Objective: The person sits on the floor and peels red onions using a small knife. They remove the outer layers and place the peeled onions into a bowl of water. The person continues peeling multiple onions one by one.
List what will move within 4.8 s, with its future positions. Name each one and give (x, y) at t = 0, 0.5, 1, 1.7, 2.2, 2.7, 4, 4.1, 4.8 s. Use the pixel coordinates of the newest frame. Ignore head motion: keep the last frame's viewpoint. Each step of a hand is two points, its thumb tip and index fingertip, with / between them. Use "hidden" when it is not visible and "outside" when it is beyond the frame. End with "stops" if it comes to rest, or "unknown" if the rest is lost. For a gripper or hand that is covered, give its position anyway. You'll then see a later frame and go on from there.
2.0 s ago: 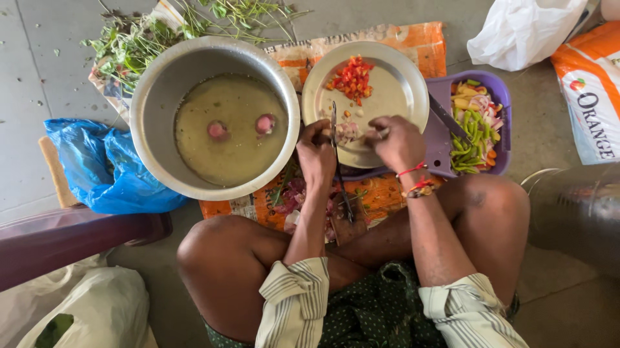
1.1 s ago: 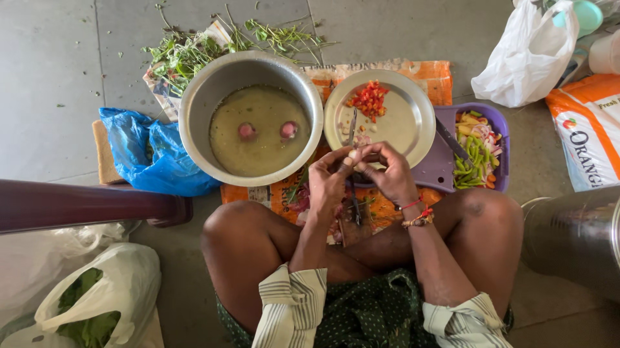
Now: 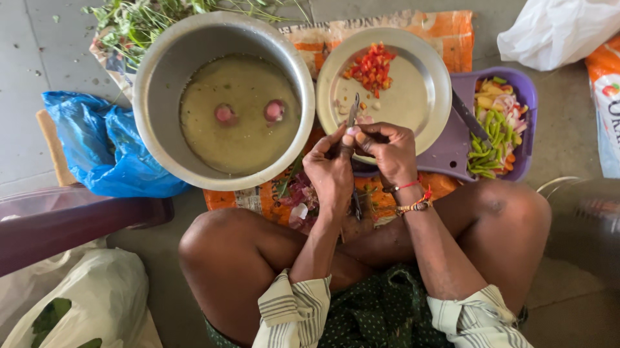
small peeled red onion piece: (353, 132) (353, 118) (347, 135) (343, 133) (345, 128) (340, 131) (345, 121) (345, 122) (332, 119)
left hand: (349, 134)/(344, 124) (335, 129)/(332, 123) (348, 137)/(342, 125) (337, 133)/(336, 128) (345, 129)/(344, 122) (340, 132)/(338, 126) (345, 124)/(341, 119) (344, 124)/(340, 118) (329, 124)/(332, 109)
right hand: (356, 135)/(357, 128) (363, 127)/(359, 114) (357, 139)/(351, 123) (347, 134)/(347, 128) (352, 129)/(350, 122) (348, 132)/(346, 127) (350, 128)/(351, 120) (349, 128)/(349, 120) (383, 114)/(373, 96)

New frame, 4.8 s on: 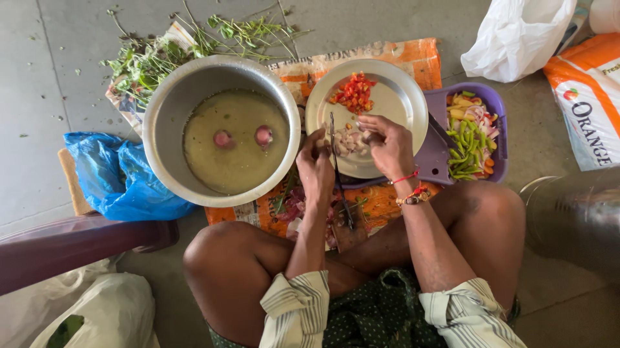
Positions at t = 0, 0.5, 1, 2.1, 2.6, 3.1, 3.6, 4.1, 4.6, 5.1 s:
small peeled red onion piece: (323, 142) (342, 157) (339, 152) (337, 148) (340, 148) (340, 155) (338, 158) (336, 153) (337, 148) (332, 146)
left hand: (321, 146)/(323, 133) (320, 162)/(320, 138) (338, 156)/(334, 147) (334, 148)/(335, 147) (335, 149)/(334, 149) (330, 156)/(333, 156) (336, 162)/(332, 150) (332, 152)/(331, 145) (328, 150)/(328, 146) (328, 148)/(324, 141)
right hand: (369, 135)/(358, 119) (342, 168)/(343, 152) (343, 160)/(343, 148) (343, 152)/(341, 144) (344, 149)/(342, 143) (343, 153)/(340, 146) (344, 165)/(341, 153) (341, 151)/(341, 147) (343, 150)/(341, 145) (341, 146)/(339, 142)

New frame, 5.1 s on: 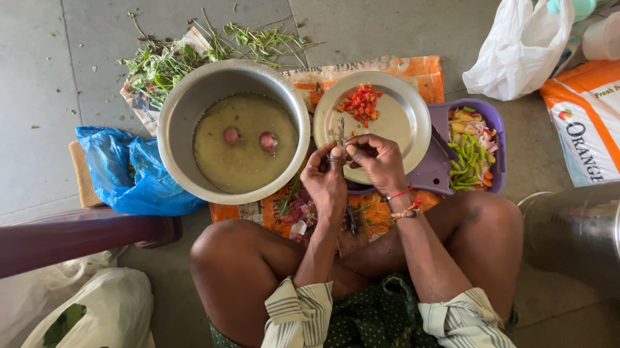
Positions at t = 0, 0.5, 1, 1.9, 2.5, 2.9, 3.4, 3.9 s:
left hand: (339, 150)/(334, 143) (337, 151)/(336, 144) (340, 150)/(340, 145) (342, 157)/(341, 150) (341, 154)/(340, 148) (338, 156)/(335, 149) (343, 156)/(341, 149) (339, 166)/(339, 152)
right hand: (351, 149)/(349, 145) (360, 149)/(355, 140) (348, 152)/(348, 146) (364, 146)/(361, 139) (350, 154)/(350, 148) (366, 148)/(360, 139) (348, 157)/(348, 149) (349, 157)/(350, 150)

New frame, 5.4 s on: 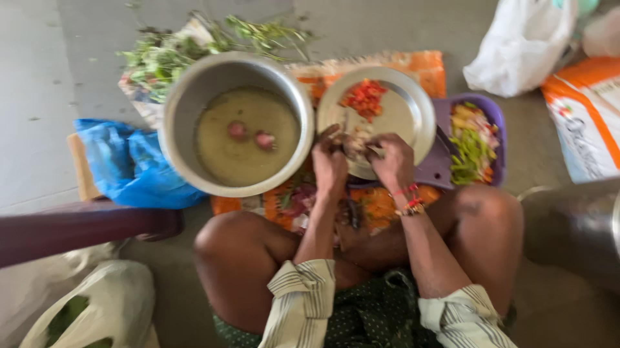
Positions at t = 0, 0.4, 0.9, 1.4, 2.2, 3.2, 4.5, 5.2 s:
small whole red onion: (264, 141) (264, 141) (264, 141) (261, 133) (256, 117) (255, 116) (259, 110) (268, 114)
left hand: (339, 153)/(338, 128) (342, 136)/(341, 128) (342, 139)/(341, 122) (277, 139)/(278, 129) (263, 120)/(254, 108) (260, 126)/(253, 105) (266, 108)/(266, 98) (259, 124)/(264, 93)
right hand: (372, 145)/(372, 138) (377, 147)/(379, 141) (380, 144)/(381, 136) (389, 149)/(384, 138) (389, 133)/(389, 122) (274, 115)/(268, 106) (270, 98)/(274, 99) (283, 79)/(284, 91)

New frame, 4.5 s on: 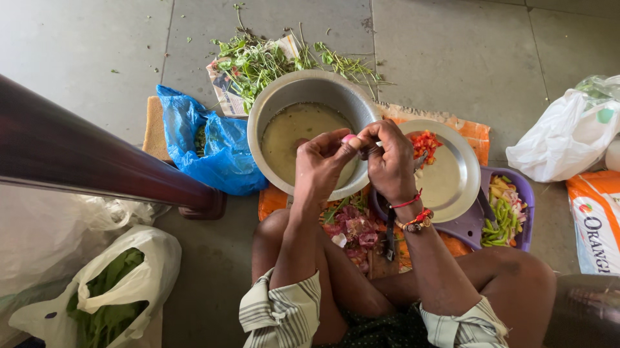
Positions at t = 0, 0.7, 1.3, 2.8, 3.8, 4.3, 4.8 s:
small whole red onion: (350, 141) (357, 147) (345, 143) (410, 187) (401, 188) (406, 184) (409, 182)
left hand: (355, 141)/(350, 132) (347, 153)/(355, 128) (357, 147)/(351, 126) (406, 192)/(399, 178) (400, 190)/(392, 180) (399, 187)/(398, 177) (403, 183)/(401, 175)
right hand: (363, 134)/(366, 136) (377, 122)/(372, 131) (391, 121)/(382, 126) (409, 192)/(409, 180) (425, 193)/(431, 181) (405, 190)/(405, 181) (406, 186)/(405, 178)

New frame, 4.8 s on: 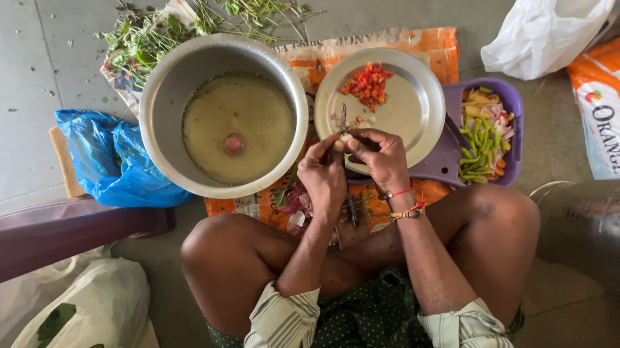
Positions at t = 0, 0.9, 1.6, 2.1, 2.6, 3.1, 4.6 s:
right hand: (347, 142)/(346, 132) (356, 143)/(352, 135) (351, 141)/(349, 132) (348, 137)/(346, 132) (367, 139)/(361, 128) (346, 146)/(344, 135) (350, 135)/(348, 129)

